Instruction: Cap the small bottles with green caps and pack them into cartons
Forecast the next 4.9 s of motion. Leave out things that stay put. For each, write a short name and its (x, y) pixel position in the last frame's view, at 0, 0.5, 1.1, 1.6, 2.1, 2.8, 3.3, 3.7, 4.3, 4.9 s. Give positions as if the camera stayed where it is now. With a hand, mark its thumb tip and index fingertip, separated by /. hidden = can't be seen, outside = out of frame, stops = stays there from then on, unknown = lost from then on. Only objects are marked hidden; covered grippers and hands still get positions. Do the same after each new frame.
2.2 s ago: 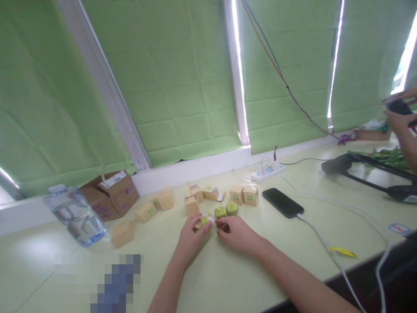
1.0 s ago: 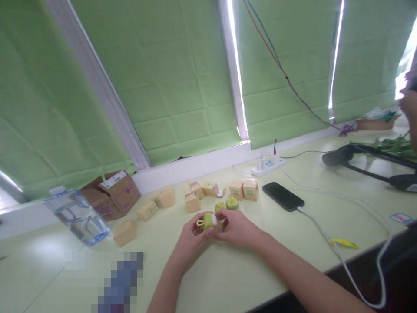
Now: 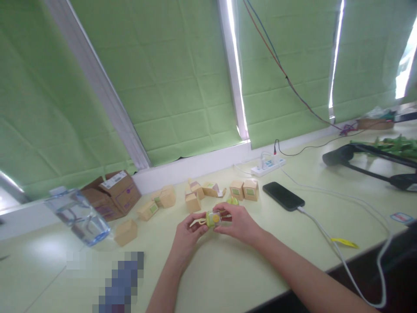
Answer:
small kraft carton with green label: (193, 203) (193, 203) (193, 201) (194, 199) (200, 216) (209, 224) (221, 232) (219, 228) stops
left hand: (209, 225)/(206, 217) (217, 223)/(215, 208) (195, 206)/(188, 197) (198, 199)/(192, 192) (212, 224)/(205, 209) (219, 227)/(209, 216) (221, 229)/(213, 221) (213, 224)/(203, 210) (211, 220)/(215, 217) (214, 222)/(216, 228)
right hand: (215, 231)/(213, 213) (212, 228)/(217, 210) (212, 234)/(211, 211) (212, 231)/(214, 207) (213, 232)/(211, 209) (213, 231)/(214, 206) (217, 228)/(212, 203) (221, 213)/(217, 198) (220, 218)/(216, 217) (220, 216)/(216, 217)

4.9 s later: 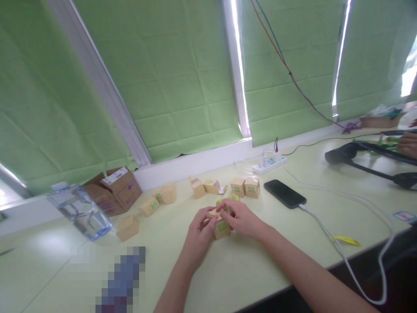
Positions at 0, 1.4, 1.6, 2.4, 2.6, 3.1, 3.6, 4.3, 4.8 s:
small kraft carton with green label: (221, 225) (197, 205) stops
small kraft carton with green label: (197, 188) hidden (197, 188) (212, 225) (208, 212) (211, 217) (217, 221) (223, 222) (224, 224)
small clear bottle with green cap: hidden (223, 202) (223, 202) (228, 212) (224, 212) (232, 197) (221, 210) (227, 204) (226, 204)
right hand: (221, 212)/(218, 213) (223, 217)/(219, 220) (223, 218)/(220, 221) (225, 220)/(220, 204) (225, 221)/(220, 205) (227, 201)/(229, 189) (219, 220)/(216, 203) (221, 208)/(222, 195) (219, 209)/(223, 196)

